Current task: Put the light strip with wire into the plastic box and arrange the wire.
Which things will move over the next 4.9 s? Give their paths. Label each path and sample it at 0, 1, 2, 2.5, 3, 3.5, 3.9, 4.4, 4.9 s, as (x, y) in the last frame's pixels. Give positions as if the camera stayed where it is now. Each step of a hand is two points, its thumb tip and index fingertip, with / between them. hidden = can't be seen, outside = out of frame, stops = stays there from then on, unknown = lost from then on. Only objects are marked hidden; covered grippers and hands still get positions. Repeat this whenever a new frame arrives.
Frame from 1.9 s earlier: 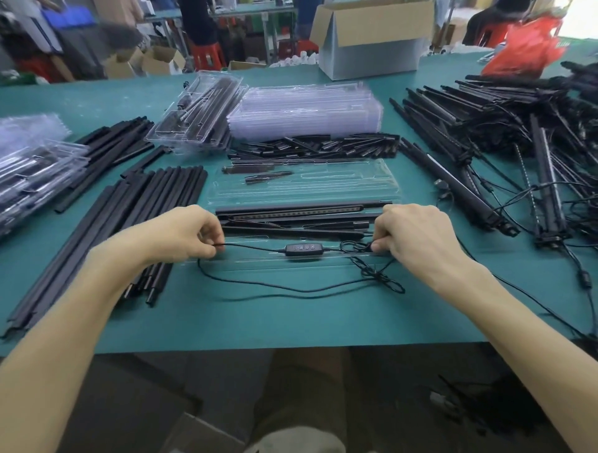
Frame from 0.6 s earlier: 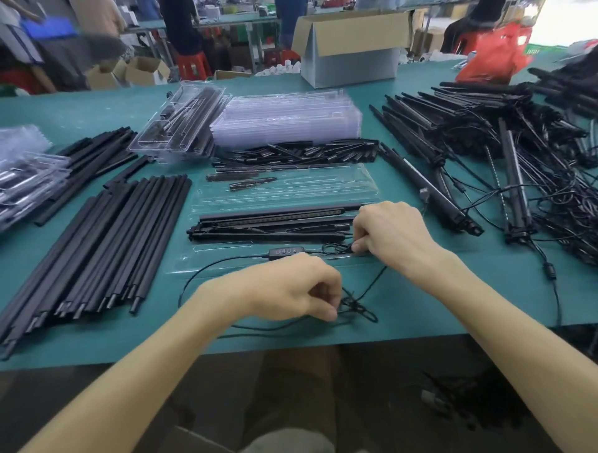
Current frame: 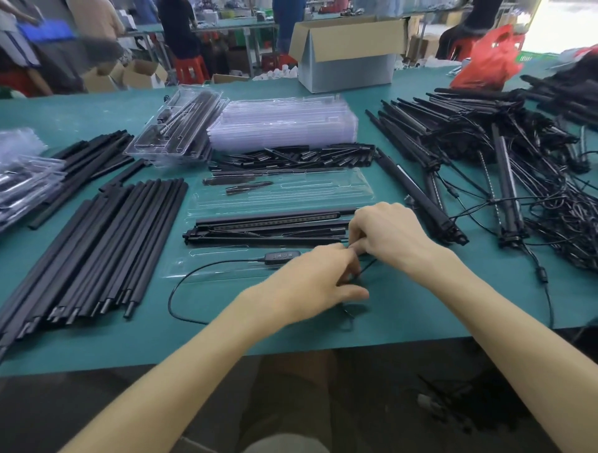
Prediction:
black light strip cable with inline controller and USB plug: (281, 257) (280, 257) (277, 258) (270, 257) (270, 258) (273, 256) (298, 255) (292, 257) (300, 257)
left hand: (366, 292)/(353, 275) (365, 272)/(363, 267) (361, 242)/(356, 250) (352, 243)/(350, 249) (349, 243)/(351, 248) (352, 293)/(351, 298) (318, 307)/(315, 306) (297, 245)/(295, 240) (308, 246)/(307, 239)
right hand: (347, 249)/(351, 240) (348, 246)/(349, 237) (352, 246)/(357, 243) (355, 225)/(360, 234) (395, 197)/(413, 208) (392, 200)/(384, 195) (351, 211)/(360, 207) (349, 231)/(352, 226) (345, 254)/(348, 255)

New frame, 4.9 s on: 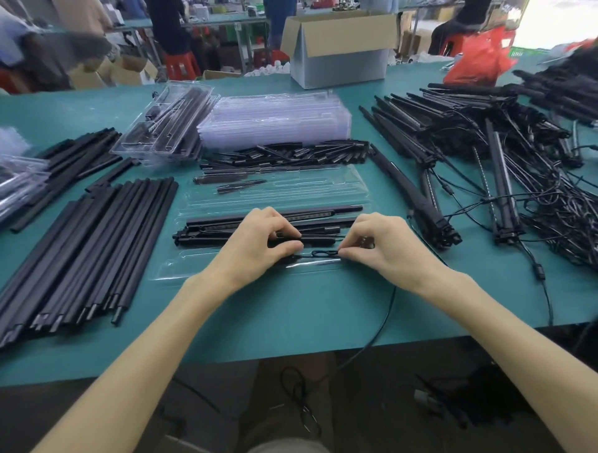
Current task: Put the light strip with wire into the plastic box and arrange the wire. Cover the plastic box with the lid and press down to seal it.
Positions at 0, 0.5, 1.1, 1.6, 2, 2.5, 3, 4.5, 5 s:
black light strip cable with inline controller and USB plug: (293, 257) (319, 241) (325, 242) (335, 243) (336, 243) (342, 242) (338, 237) (343, 244) (341, 234)
clear plastic clamshell box with hinged lid: (271, 220) (271, 220) (271, 220) (276, 223) (276, 215) (271, 208) (270, 212) (265, 227) (267, 228)
left hand: (301, 245)/(300, 238) (344, 250)/(335, 235) (347, 244)/(333, 234) (348, 246)/(336, 234) (349, 246)/(336, 235) (347, 247)/(336, 235) (348, 242)/(336, 232) (347, 220)/(348, 204) (335, 220)/(333, 194)
right hand: (339, 253)/(343, 255) (341, 257)/(347, 247) (348, 243)/(346, 244) (333, 178)/(354, 171) (349, 165)/(357, 164) (348, 165)/(362, 156) (369, 147)/(366, 180) (359, 224)/(361, 219) (388, 221)/(385, 215)

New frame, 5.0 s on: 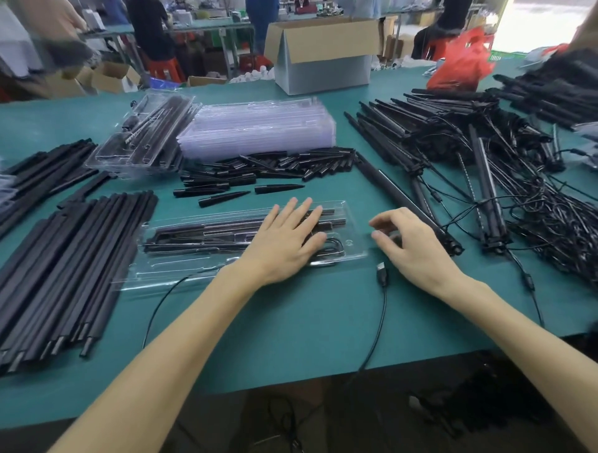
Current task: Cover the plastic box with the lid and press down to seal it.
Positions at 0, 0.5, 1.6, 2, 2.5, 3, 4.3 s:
clear plastic clamshell box with hinged lid: (250, 245) (248, 244) (248, 245) (249, 244) (248, 243) (248, 242) (267, 231)
left hand: (322, 234)/(319, 205) (319, 229)/(316, 202) (318, 229)/(319, 204) (318, 231)/(320, 204) (319, 232)/(321, 203) (320, 232)/(319, 202) (244, 240)/(252, 241)
right hand: (376, 232)/(373, 226) (349, 230)/(356, 241) (345, 239)/(349, 244) (343, 242)/(350, 246) (344, 243)/(352, 252) (344, 242)/(349, 251) (377, 220)/(376, 232)

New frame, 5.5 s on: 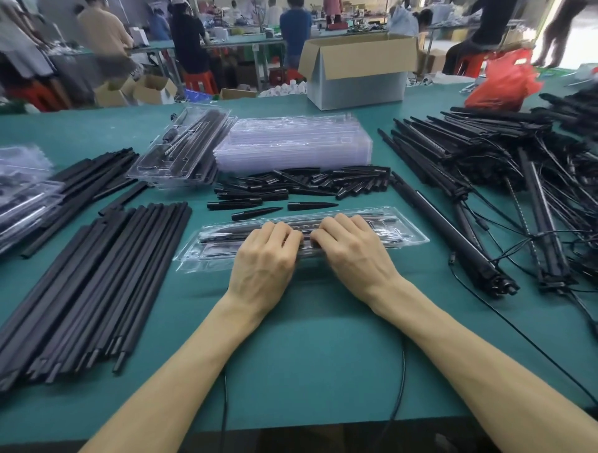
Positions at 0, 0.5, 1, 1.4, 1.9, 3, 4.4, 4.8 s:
left hand: (283, 242)/(290, 244) (286, 244)/(289, 242) (288, 245)/(294, 244) (287, 246)/(292, 244) (294, 245)/(293, 246) (288, 248)/(291, 246) (291, 254)/(292, 253) (292, 256)/(292, 255)
right hand: (328, 233)/(324, 242) (326, 234)/(318, 244) (327, 236)/(321, 248) (325, 239)/(320, 248) (322, 243)/(321, 250) (322, 248)/(320, 251) (321, 248)/(320, 254) (319, 249)/(318, 255)

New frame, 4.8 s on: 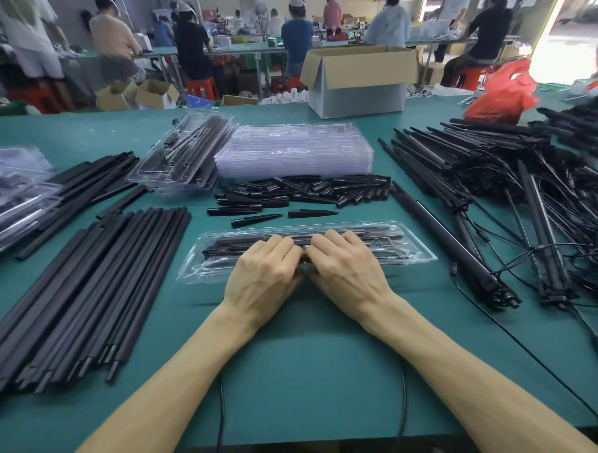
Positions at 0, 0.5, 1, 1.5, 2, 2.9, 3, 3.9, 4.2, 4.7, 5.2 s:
left hand: (292, 264)/(292, 263) (290, 260)/(291, 260) (285, 251)/(291, 252) (308, 283)/(298, 261) (303, 279)/(304, 260) (213, 289)/(223, 244) (207, 285)/(223, 246) (181, 291)/(190, 267) (181, 274)/(188, 270) (182, 295)/(182, 283) (289, 287)/(286, 262)
right hand: (320, 258)/(319, 263) (322, 256)/(320, 262) (328, 250)/(323, 252) (313, 287)/(317, 262) (312, 285)/(314, 260) (318, 267)/(318, 260) (318, 269)/(318, 260) (315, 273)/(315, 261) (311, 281)/(312, 261) (308, 277)/(312, 264) (307, 293)/(314, 263)

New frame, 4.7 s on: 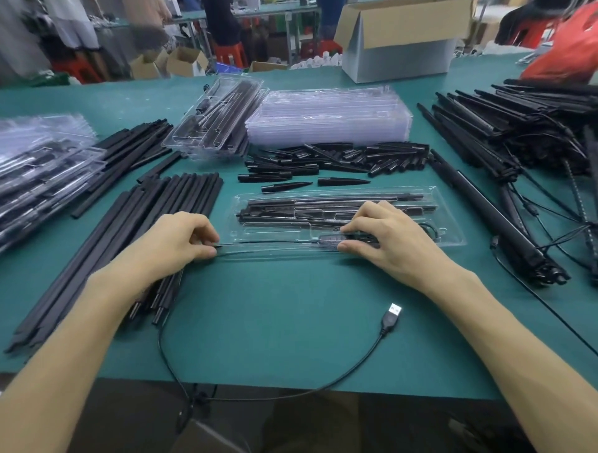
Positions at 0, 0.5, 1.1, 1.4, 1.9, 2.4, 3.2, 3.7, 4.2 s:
black light strip cable with inline controller and USB plug: (331, 241) (331, 241) (338, 225) (342, 221) (344, 212) (347, 223) stops
clear plastic clamshell box with hinged lid: (337, 222) (335, 223) (340, 210) (345, 207) (347, 203) (345, 210) stops
left hand: (216, 256)/(216, 244) (319, 252)/(316, 228) (311, 220)/(320, 218) (318, 206)/(323, 214) (327, 201)/(331, 203) (327, 210)/(330, 219) (323, 214)/(327, 219) (326, 220)/(327, 223) (325, 223)/(328, 225)
right hand: (339, 244)/(343, 232) (337, 259)/(344, 231) (345, 223)/(354, 217) (352, 211)/(361, 212) (350, 223)/(358, 205) (364, 207)/(364, 217) (362, 208)/(358, 219) (362, 214)/(360, 225) (363, 219)/(361, 225)

